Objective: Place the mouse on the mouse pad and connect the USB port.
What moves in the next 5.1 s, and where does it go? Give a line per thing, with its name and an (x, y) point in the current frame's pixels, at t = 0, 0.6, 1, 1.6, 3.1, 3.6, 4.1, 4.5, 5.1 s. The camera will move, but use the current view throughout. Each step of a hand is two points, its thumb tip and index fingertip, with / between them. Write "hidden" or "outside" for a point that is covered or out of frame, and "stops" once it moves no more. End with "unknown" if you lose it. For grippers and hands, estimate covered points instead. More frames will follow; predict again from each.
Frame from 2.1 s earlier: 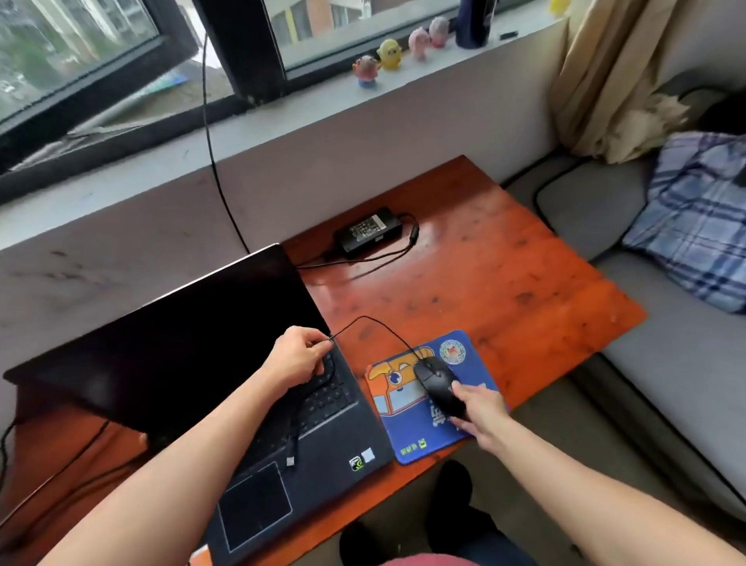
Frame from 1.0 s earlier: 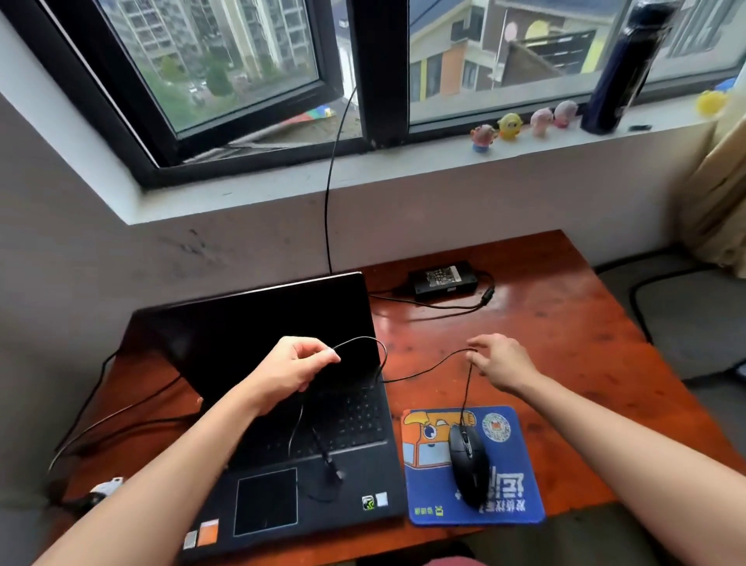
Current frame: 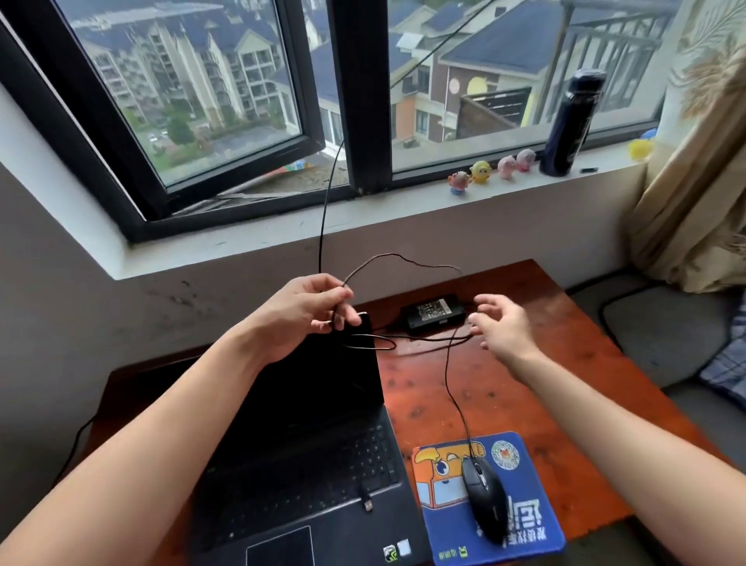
black mouse cable with USB plug: (379, 257) (382, 289) (382, 283) (363, 300) (408, 345) (404, 346) (413, 355) stops
left hand: (348, 292)/(350, 299) (386, 251)/(390, 256) (343, 250)/(347, 247) (286, 293)/(281, 293) (401, 391)/(403, 395) (382, 420)/(386, 419) (373, 450)/(349, 445) (373, 458)/(350, 448) (373, 458)/(349, 447)
right hand: (474, 318)/(474, 302) (415, 290)/(412, 281) (456, 285)/(444, 293) (465, 304)/(470, 322) (455, 346)/(449, 339) (419, 410)/(413, 406) (411, 416)/(408, 414) (412, 425)/(409, 423) (406, 428)/(410, 425)

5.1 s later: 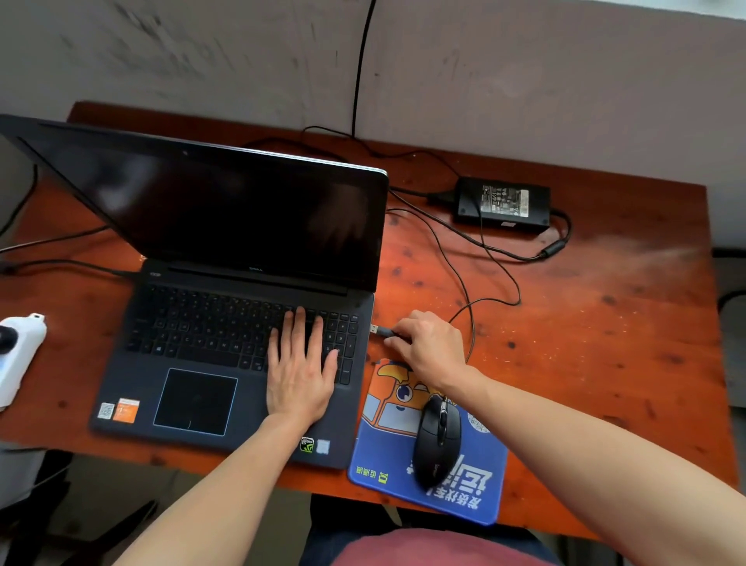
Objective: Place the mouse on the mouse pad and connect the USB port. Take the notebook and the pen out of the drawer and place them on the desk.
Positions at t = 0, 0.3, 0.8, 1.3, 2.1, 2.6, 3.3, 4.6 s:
black wired mouse: (436, 441) (436, 441) (436, 441) (436, 441) (436, 441) (435, 437) (435, 458) hidden
left hand: (331, 350)/(313, 322) (330, 350)/(312, 322) (330, 350)/(313, 322) (327, 352)/(310, 326) (370, 443)/(382, 399) (371, 443)/(378, 385) (333, 395)/(338, 374) outside
right hand: (386, 336)/(393, 332) (384, 341)/(392, 339) (382, 335)/(386, 328) (402, 340)/(396, 319) (504, 393)/(508, 391) (413, 439)/(450, 398) (442, 393)/(463, 375) outside

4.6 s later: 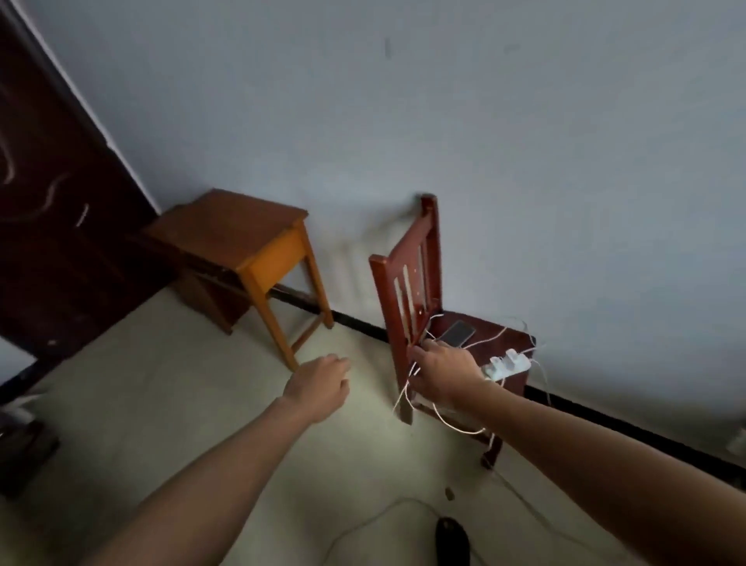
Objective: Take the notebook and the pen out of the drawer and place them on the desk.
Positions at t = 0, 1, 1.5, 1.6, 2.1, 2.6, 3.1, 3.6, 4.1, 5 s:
wooden drawer: hidden (137, 262) (137, 262) (137, 262) (137, 262) (137, 262) (140, 264) (134, 271) (133, 282) (121, 264)
left hand: (348, 374)/(347, 368) (46, 313)/(44, 312) (29, 250)/(28, 250) (21, 240)/(21, 240) (9, 232)/(12, 233) (56, 242)/(62, 244) (116, 249)/(119, 250) (112, 260)/(111, 259) (109, 274)/(111, 276) (99, 255)/(103, 254)
right hand: (406, 373)/(408, 354) (105, 277)/(107, 272) (79, 227)/(81, 223) (73, 219)/(76, 216) (57, 216)/(64, 218) (109, 252)/(123, 253) (151, 263)/(161, 267) (142, 273)/(150, 279) (138, 286)/(150, 289) (142, 262)/(134, 270)

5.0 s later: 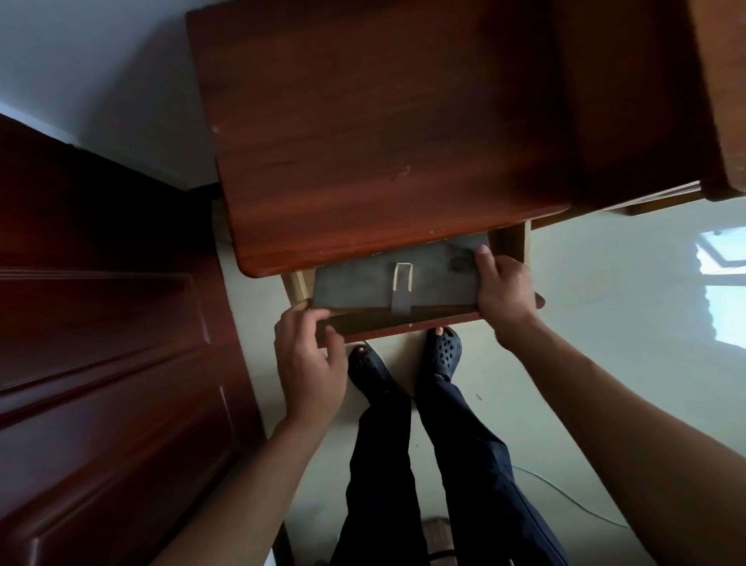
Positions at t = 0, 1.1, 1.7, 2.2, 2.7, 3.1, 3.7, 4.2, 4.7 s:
wooden drawer: (410, 306) (410, 306) (410, 306) (411, 285) (410, 271) (416, 273) (407, 258) stops
gray notebook with clasp: (399, 277) (356, 415) (350, 437) (323, 451) (314, 431) (323, 422) (323, 420) (314, 422) (337, 428)
white and black pen: hidden hidden (514, 324) (477, 285) (485, 264) (473, 264) (466, 252) (465, 269) (493, 309)
left hand: (327, 329)/(329, 317) (314, 321)/(316, 349) (318, 334)/(314, 379) (279, 349)/(291, 388) (266, 325)/(271, 375) (279, 323)/(280, 375) (271, 322)/(280, 368) (262, 317)/(271, 368) (284, 304)/(284, 356)
right hand: (484, 242)/(473, 275) (466, 256)/(472, 245) (476, 323)/(478, 344) (445, 294)/(442, 302) (450, 283)/(439, 287) (451, 279)/(443, 283) (439, 279)/(431, 267) (434, 259)/(430, 244) (469, 305)/(442, 315)

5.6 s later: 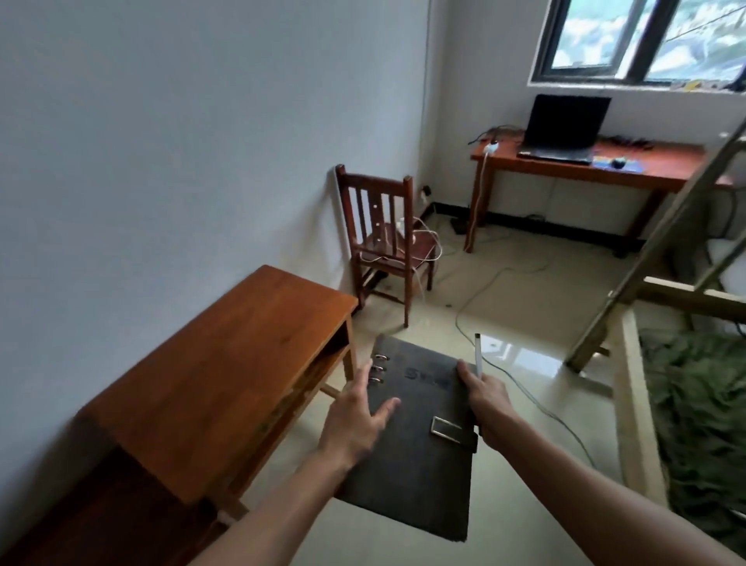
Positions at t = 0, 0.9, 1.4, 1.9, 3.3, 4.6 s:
gray notebook with clasp: (414, 434) (514, 223) (550, 175) (569, 137) (678, 129) (680, 162)
white and black pen: (478, 364) (587, 226) (604, 180) (613, 142) (729, 135) (699, 161)
left hand: (401, 396)/(374, 356) (505, 222)/(515, 217) (542, 174)/(547, 166) (564, 138)/(567, 131) (685, 126)/(680, 121) (672, 162)/(659, 157)
right hand: (456, 361)/(453, 382) (600, 225)/(595, 228) (619, 176)/(613, 180) (623, 141)/(620, 146) (737, 131)/(735, 136) (696, 162)/(698, 164)

